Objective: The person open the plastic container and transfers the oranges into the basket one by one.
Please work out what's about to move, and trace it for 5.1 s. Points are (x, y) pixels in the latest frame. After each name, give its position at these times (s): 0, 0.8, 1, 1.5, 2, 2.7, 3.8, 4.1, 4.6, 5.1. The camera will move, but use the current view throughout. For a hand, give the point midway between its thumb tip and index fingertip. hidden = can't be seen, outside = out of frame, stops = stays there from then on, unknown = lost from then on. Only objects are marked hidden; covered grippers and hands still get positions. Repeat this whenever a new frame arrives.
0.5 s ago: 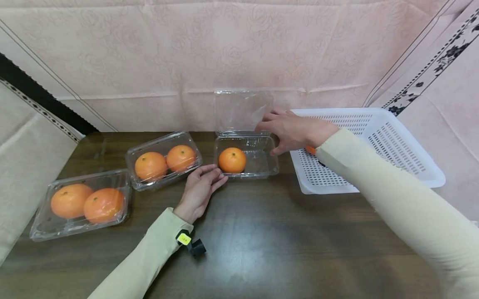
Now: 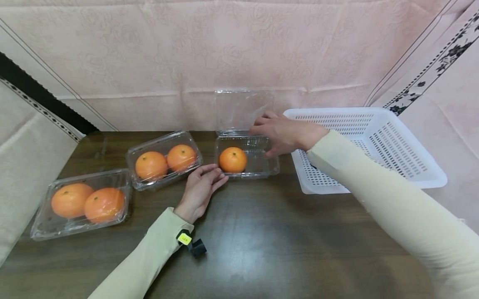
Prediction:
orange: (233, 160) (233, 160) (233, 160) (233, 160) (233, 160) (232, 160) (234, 159) (238, 157) (243, 154) (250, 150)
right hand: (254, 148) (246, 153) (243, 154) (237, 157) (231, 157) (227, 161) (230, 160) (233, 158) (239, 157) (246, 154)

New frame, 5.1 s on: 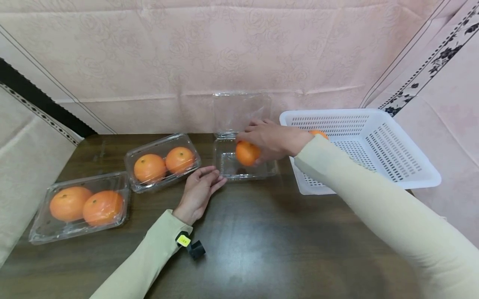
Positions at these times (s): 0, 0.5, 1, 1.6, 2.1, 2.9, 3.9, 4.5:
orange: (248, 152) (259, 147) (269, 142) (283, 139) (291, 139) (310, 144) (324, 161) (325, 166)
right hand: (244, 156) (254, 151) (264, 145) (278, 141) (286, 142) (304, 149) (317, 163) (318, 168)

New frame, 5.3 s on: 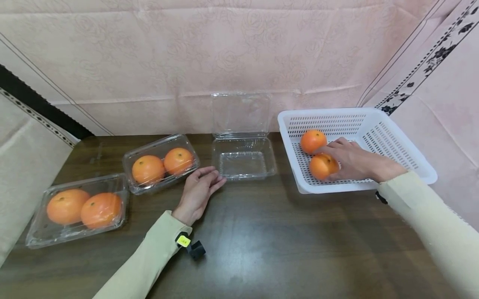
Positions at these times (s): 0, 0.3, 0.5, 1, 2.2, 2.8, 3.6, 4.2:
clear plastic clamshell container: (242, 145) (242, 145) (242, 145) (242, 145) (242, 145) (244, 141) (252, 133) (256, 131)
left hand: (214, 170) (214, 171) (214, 171) (213, 170) (215, 171) (217, 166) (225, 154) (230, 150)
right hand: (316, 167) (320, 164) (320, 162) (317, 154) (291, 143) (284, 161) (301, 185) (303, 189)

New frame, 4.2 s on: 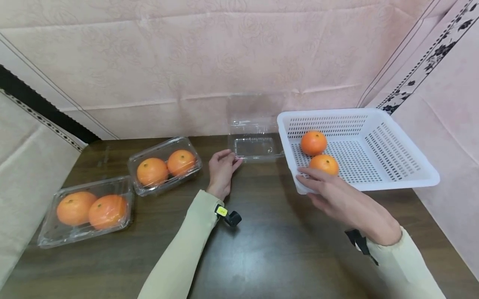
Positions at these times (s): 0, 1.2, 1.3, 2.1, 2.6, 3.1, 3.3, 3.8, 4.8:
clear plastic clamshell container: (165, 165) (165, 165) (165, 165) (166, 164) (168, 165) (180, 168) (186, 171) (201, 180) (234, 193)
orange: (181, 163) (181, 163) (181, 163) (182, 162) (184, 165) (196, 169) (202, 172) (216, 184) (249, 199)
left hand: (230, 151) (197, 182) (188, 182) (152, 177) (153, 179) (162, 181) (166, 182) (176, 190) (207, 202)
right hand: (302, 189) (251, 181) (244, 180) (197, 165) (195, 166) (208, 172) (214, 176) (229, 190) (257, 201)

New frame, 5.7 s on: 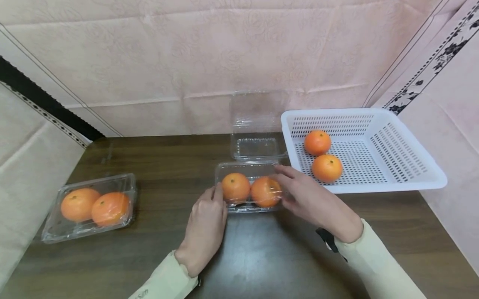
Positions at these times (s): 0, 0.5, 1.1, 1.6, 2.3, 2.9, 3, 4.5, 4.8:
clear plastic clamshell container: (249, 187) (251, 183) (254, 170) (254, 166) stops
right hand: (274, 189) (276, 166) (278, 144) (278, 143) (274, 167) (268, 182) (268, 184) (267, 193) (265, 193)

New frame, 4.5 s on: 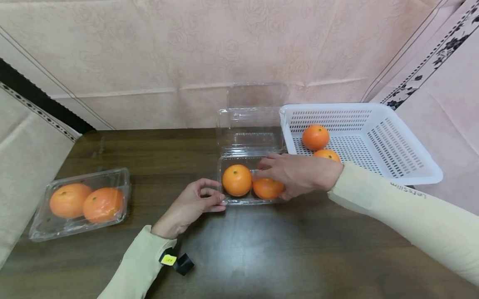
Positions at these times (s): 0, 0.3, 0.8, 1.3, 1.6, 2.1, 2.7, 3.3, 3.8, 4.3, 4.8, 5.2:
orange: (268, 185) (268, 185) (267, 185) (269, 182) (270, 182) (274, 180) (280, 172) (291, 163) (302, 157) (311, 156) (322, 153) (330, 150)
right hand: (265, 189) (264, 189) (262, 189) (265, 185) (266, 185) (269, 185) (276, 176) (285, 167) (297, 162) (303, 159) (314, 157) (322, 154)

